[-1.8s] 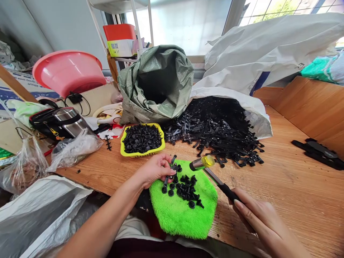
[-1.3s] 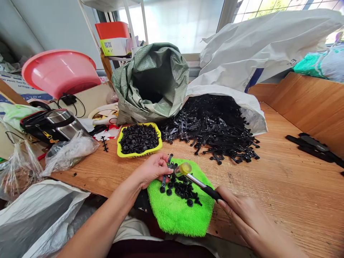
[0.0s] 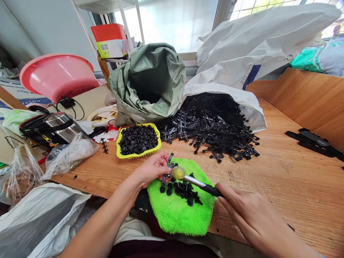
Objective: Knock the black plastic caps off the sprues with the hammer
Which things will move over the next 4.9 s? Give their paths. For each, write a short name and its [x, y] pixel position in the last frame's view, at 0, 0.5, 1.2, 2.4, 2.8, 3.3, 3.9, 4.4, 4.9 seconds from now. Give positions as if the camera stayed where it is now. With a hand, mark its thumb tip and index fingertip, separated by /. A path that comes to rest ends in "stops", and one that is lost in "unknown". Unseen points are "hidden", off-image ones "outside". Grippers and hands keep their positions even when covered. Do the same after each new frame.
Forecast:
hammer with yellow tip and black grip: [205, 187] [215, 182] [199, 183] [216, 193] [207, 191] [191, 192] [240, 178] [239, 189] [235, 189]
black plastic sprue strip: [167, 171] [166, 167] [167, 166] [151, 189] [153, 190] [152, 190] [160, 172] [161, 164] [164, 169]
left hand: [176, 170]/[169, 162] [177, 169]/[168, 161] [176, 168]/[169, 161] [155, 190]/[158, 188] [154, 189]/[158, 187] [153, 189]/[158, 190] [158, 178]/[158, 169] [166, 166]/[162, 159] [170, 170]/[162, 165]
right hand: [221, 197]/[216, 198] [233, 195]/[229, 206] [217, 193]/[216, 199] [239, 213]/[224, 205] [226, 207]/[213, 203] [208, 201]/[209, 208] [252, 198]/[253, 220] [247, 205]/[236, 213] [244, 206]/[235, 213]

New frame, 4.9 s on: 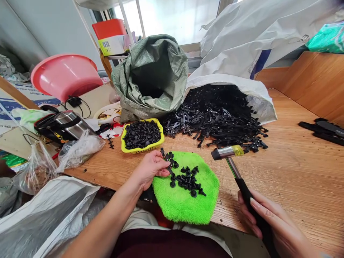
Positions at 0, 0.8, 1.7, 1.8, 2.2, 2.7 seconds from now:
hammer with yellow tip and black grip: [240, 182] [219, 185] [215, 184] [214, 183] [201, 183] [198, 186]
right hand: [248, 198]/[240, 206] [238, 213]/[222, 194] [232, 207]/[220, 192] [232, 206]/[219, 191] [222, 196]/[217, 200] [220, 196]/[216, 201]

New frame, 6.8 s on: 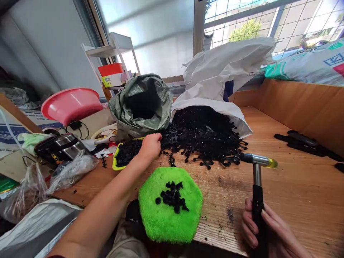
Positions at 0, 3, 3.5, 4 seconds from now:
hammer with yellow tip and black grip: [257, 192] hidden [250, 191] hidden
black plastic sprue strip: hidden [155, 170] [162, 175] [162, 174]
left hand: [157, 143]/[162, 142] [158, 172]/[159, 167] [162, 174]/[166, 171] [162, 175]/[168, 171]

